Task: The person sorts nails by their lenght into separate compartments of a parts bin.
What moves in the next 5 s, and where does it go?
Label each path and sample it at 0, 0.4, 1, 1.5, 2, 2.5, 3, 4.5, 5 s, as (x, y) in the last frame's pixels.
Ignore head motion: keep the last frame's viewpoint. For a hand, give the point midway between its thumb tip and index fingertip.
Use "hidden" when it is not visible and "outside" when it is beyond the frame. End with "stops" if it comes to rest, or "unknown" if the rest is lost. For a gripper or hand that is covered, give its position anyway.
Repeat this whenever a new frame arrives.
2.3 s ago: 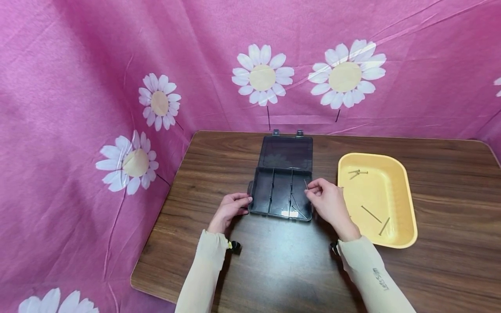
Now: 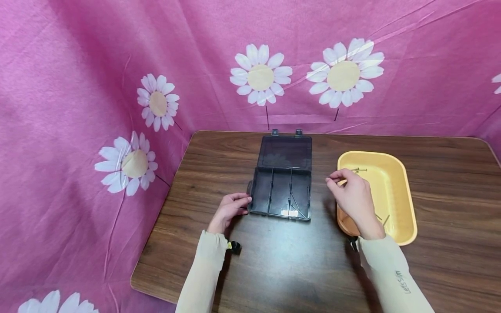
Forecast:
right hand: (336, 179) (362, 178) (388, 189) (380, 201) (378, 208) (377, 211) (379, 215) (380, 227) (378, 223)

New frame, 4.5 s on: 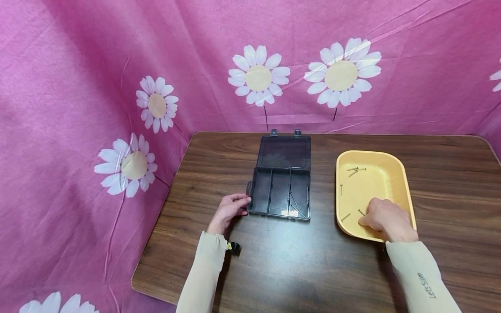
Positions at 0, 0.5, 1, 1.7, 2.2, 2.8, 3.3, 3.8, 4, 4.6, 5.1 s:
long steel nail: (366, 216) (365, 215) (365, 208) (364, 204) (362, 201) (364, 192) (359, 190) (350, 187) (343, 188) (327, 190) (314, 193)
right hand: (379, 226) (377, 223) (375, 216) (375, 211) (370, 204) (372, 195) (367, 192) (356, 189) (350, 190) (334, 192) (319, 194)

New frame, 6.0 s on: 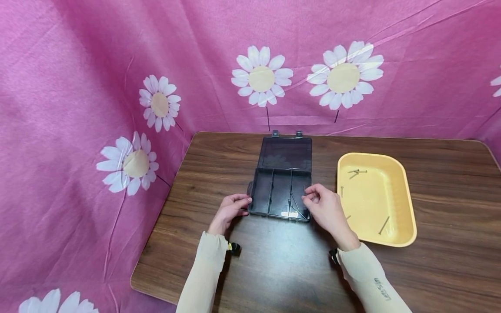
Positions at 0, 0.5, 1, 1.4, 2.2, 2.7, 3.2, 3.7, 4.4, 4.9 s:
right hand: (312, 197) (311, 196) (311, 196) (311, 199) (312, 199) (312, 199) (317, 196) (327, 193) (369, 205) (382, 217)

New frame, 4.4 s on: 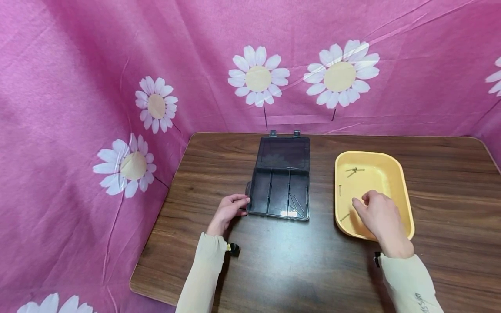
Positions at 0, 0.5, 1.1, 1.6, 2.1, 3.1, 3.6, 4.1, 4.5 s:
right hand: (367, 203) (379, 215) (384, 218) (377, 210) (383, 216) (378, 223) stops

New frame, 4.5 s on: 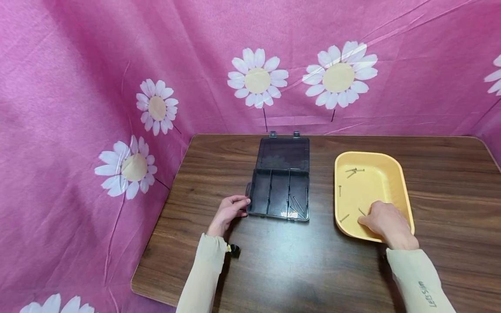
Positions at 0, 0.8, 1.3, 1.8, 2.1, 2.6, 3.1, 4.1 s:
long steel nail: (365, 215) (365, 213) (361, 207) (361, 202) (360, 196) (357, 187) (349, 181) (327, 174)
right hand: (378, 224) (376, 222) (370, 214) (372, 209) (371, 203) (367, 193) (357, 188) (335, 180)

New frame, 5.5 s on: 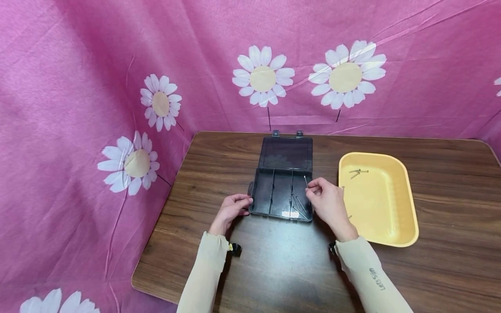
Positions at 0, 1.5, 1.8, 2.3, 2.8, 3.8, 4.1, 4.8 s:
long steel nail: (306, 183) (302, 195) stops
right hand: (315, 189) (315, 192) (319, 189) (344, 181) (362, 186) (359, 216) (357, 220) (355, 224)

